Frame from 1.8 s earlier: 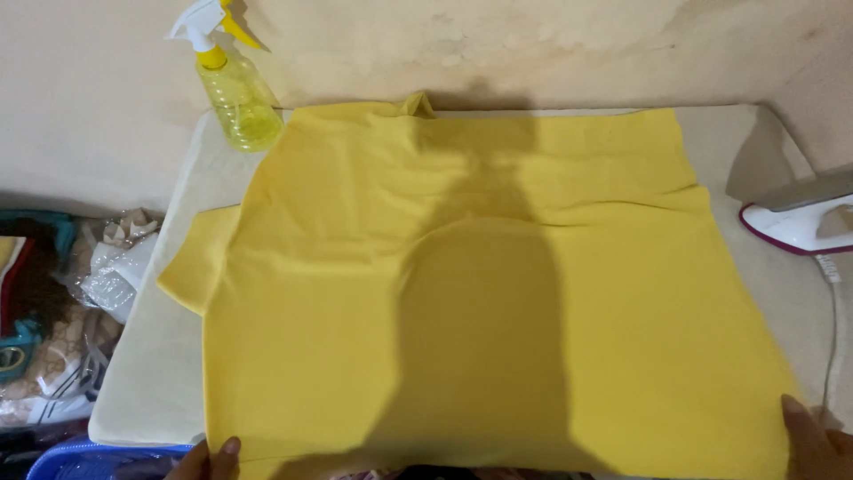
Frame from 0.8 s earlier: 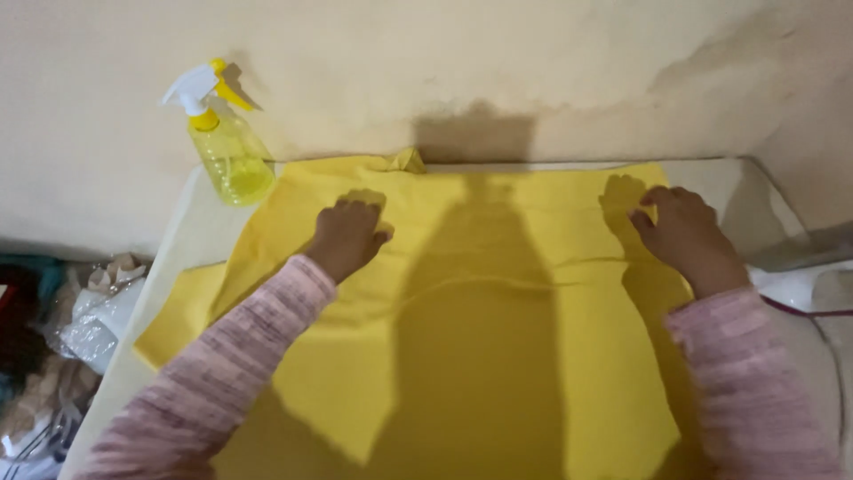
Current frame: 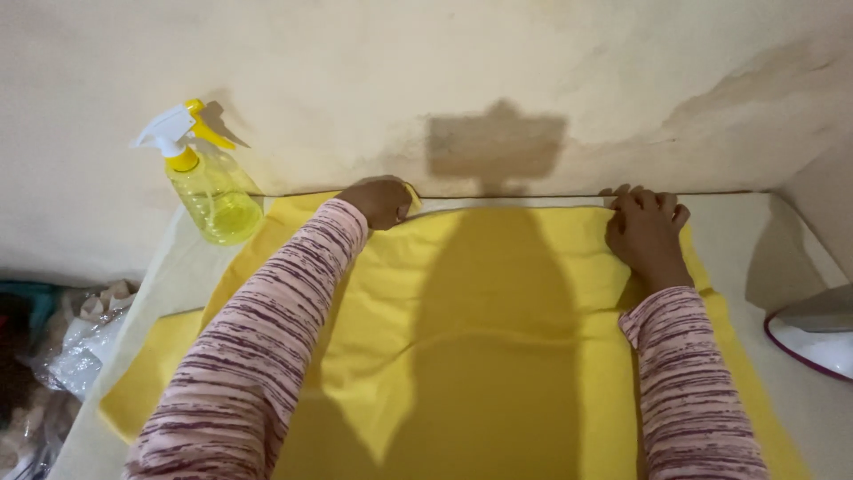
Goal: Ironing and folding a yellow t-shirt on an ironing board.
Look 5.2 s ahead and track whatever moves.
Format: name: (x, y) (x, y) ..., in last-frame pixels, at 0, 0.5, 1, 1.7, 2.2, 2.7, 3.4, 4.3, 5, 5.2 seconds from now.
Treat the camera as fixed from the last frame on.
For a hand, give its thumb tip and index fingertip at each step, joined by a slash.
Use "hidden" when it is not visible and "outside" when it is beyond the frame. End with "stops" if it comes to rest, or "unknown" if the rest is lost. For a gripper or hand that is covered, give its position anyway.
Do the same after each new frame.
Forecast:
white and magenta iron: (820, 336) (820, 336) (820, 336) (820, 336) (820, 336) (820, 336) (615, 462) (594, 460) (531, 402) (464, 462)
left hand: (394, 217)/(398, 218) (391, 202)/(389, 196) (362, 247)/(365, 217) (339, 254)/(307, 240) (364, 352)/(353, 292) outside outside outside outside outside/(321, 448)
right hand: (615, 223)/(616, 211) (623, 217)/(629, 210) (628, 209)/(634, 199) (680, 164)/(680, 161) unknown

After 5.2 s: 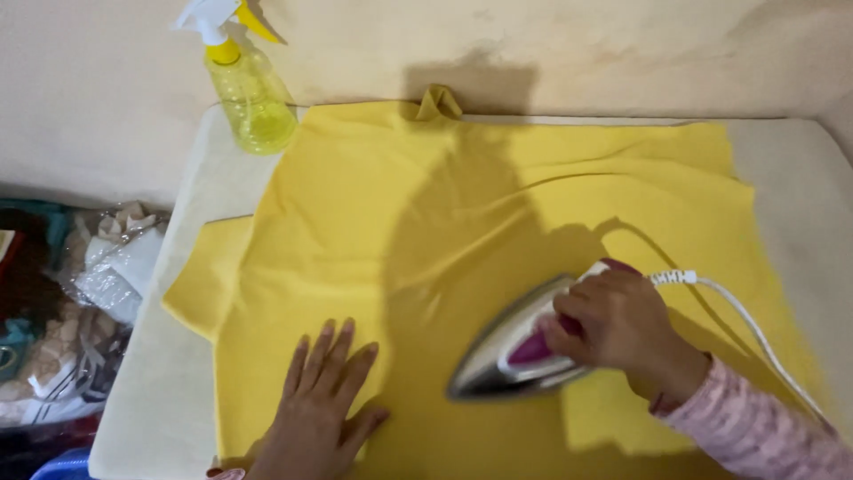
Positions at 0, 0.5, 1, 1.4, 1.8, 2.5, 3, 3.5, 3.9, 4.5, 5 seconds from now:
yellow t-shirt: (500, 280) (500, 280) (500, 280) (500, 280) (500, 280) (518, 290) (516, 281) (514, 276) (510, 277) (507, 271) (499, 266)
white and magenta iron: (540, 340) (522, 230) (465, 262) (473, 270) (472, 242) (470, 267) (450, 280) (436, 215) (421, 247) (407, 232) (395, 228)
left hand: (387, 410)/(377, 349) (384, 409)/(356, 338) (351, 385)/(330, 332) (345, 382)/(334, 335) (359, 296)/(350, 280) (404, 190)/(391, 176) (318, 180)/(297, 168) (316, 176)/(300, 168) (306, 166)/(290, 160) (291, 179)/(276, 190) (293, 198)/(279, 200)
right hand: (542, 310)/(576, 320) (541, 186)/(566, 214) (495, 213)/(523, 232) (488, 226)/(510, 234) (493, 197)/(527, 212) (483, 225)/(515, 232) (464, 242)/(492, 240) (435, 180)/(476, 189) (428, 216)/(468, 210) (402, 207)/(449, 195) (388, 205)/(430, 191)

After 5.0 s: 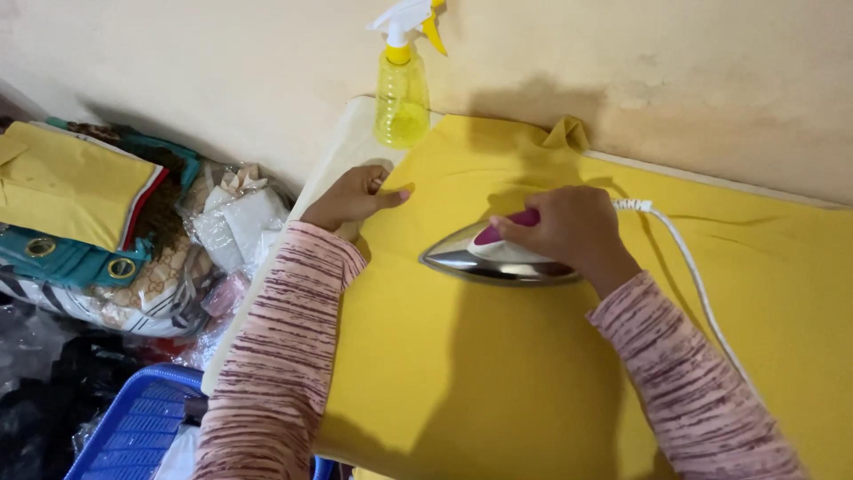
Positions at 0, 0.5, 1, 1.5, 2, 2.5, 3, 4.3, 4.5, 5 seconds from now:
yellow t-shirt: (586, 313) (584, 315) (578, 320) (579, 318) (575, 318) (576, 318) (572, 316) (566, 315) (573, 322) (574, 334)
white and magenta iron: (509, 251) (507, 215) (491, 196) (482, 192) (495, 211) (496, 225) (495, 218) (479, 236) (550, 253) (761, 341)
left hand: (405, 194)/(390, 192) (398, 206)/(379, 209) (393, 197)/(379, 204) (389, 192)/(378, 203) (394, 176)/(391, 171) (426, 153)/(414, 154) (421, 145)/(425, 149) (376, 205)/(361, 205) (372, 213)/(353, 208) (365, 205)/(353, 186)
right hand: (497, 224)/(537, 221) (489, 183)/(536, 193) (469, 154)/(516, 179) (464, 156)/(510, 173) (474, 178)/(523, 188) (474, 193)/(524, 203) (474, 183)/(520, 194) (454, 206)/(501, 211) (528, 216)/(579, 235) (749, 302)/(774, 320)

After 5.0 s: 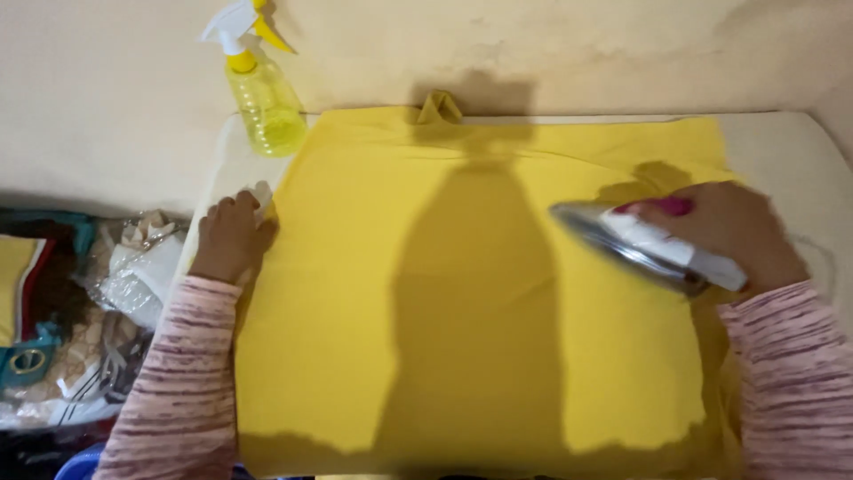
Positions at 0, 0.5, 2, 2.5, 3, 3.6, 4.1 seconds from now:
white and magenta iron: (646, 244) (557, 289) (722, 296) (737, 203) (643, 292) (679, 226) (842, 264)
left hand: (273, 225)/(256, 209) (391, 256)/(367, 215) (391, 260)/(369, 216) (387, 266)/(366, 221) (392, 270)/(368, 223) (392, 269)/(369, 222) (397, 261)/(373, 217)
right hand: (626, 213)/(655, 222) (530, 288)/(575, 275) (724, 274)/(746, 271) (755, 153)/(779, 202) (635, 276)/(670, 273) (675, 187)/(716, 226) outside

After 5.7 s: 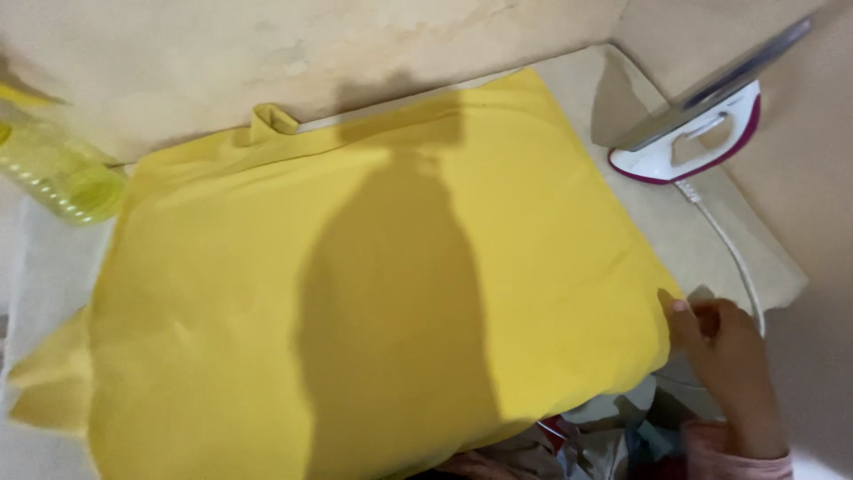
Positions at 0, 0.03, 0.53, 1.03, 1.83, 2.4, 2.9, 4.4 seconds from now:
yellow t-shirt: (367, 287) (371, 288) (381, 286) (384, 284) (375, 297) (381, 282) (384, 288) (377, 282)
right hand: (676, 304)/(685, 314) (672, 306)/(685, 313) (706, 312)/(716, 357) (647, 310)/(657, 301) (506, 108)/(515, 96) (519, 91)/(521, 88) (496, 106)/(493, 103) (703, 162)/(711, 163)

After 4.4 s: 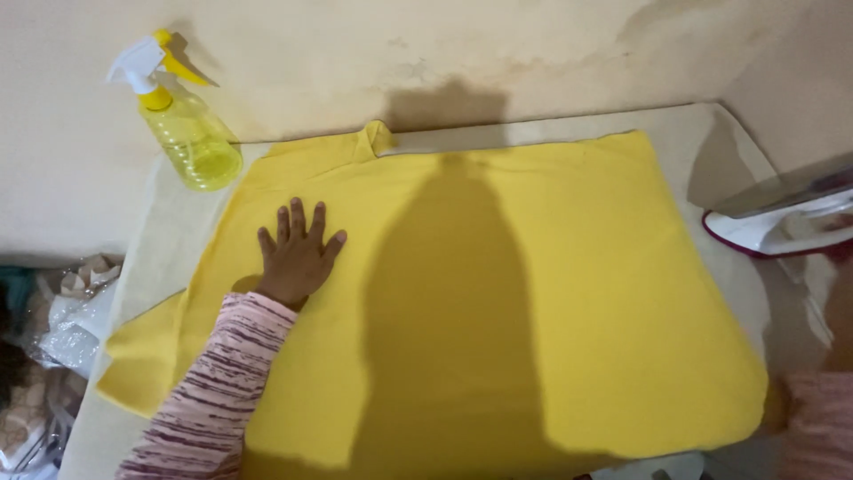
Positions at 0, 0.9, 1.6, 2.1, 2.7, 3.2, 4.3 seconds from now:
white and magenta iron: (789, 220) (620, 234) (593, 275) (577, 168) (487, 265) (484, 198) (412, 254)
left hand: (343, 231)/(320, 208) (332, 244)/(310, 211) (337, 246)/(314, 212) (336, 243)/(312, 210) (334, 235)/(311, 208) (335, 235)/(313, 207) (298, 221)/(262, 197)
right hand: (820, 241)/(829, 243) (628, 198)/(642, 227) (614, 275)/(600, 282) (582, 121)/(602, 160) (495, 253)/(521, 259) (475, 184)/(511, 185) (423, 281)/(446, 242)

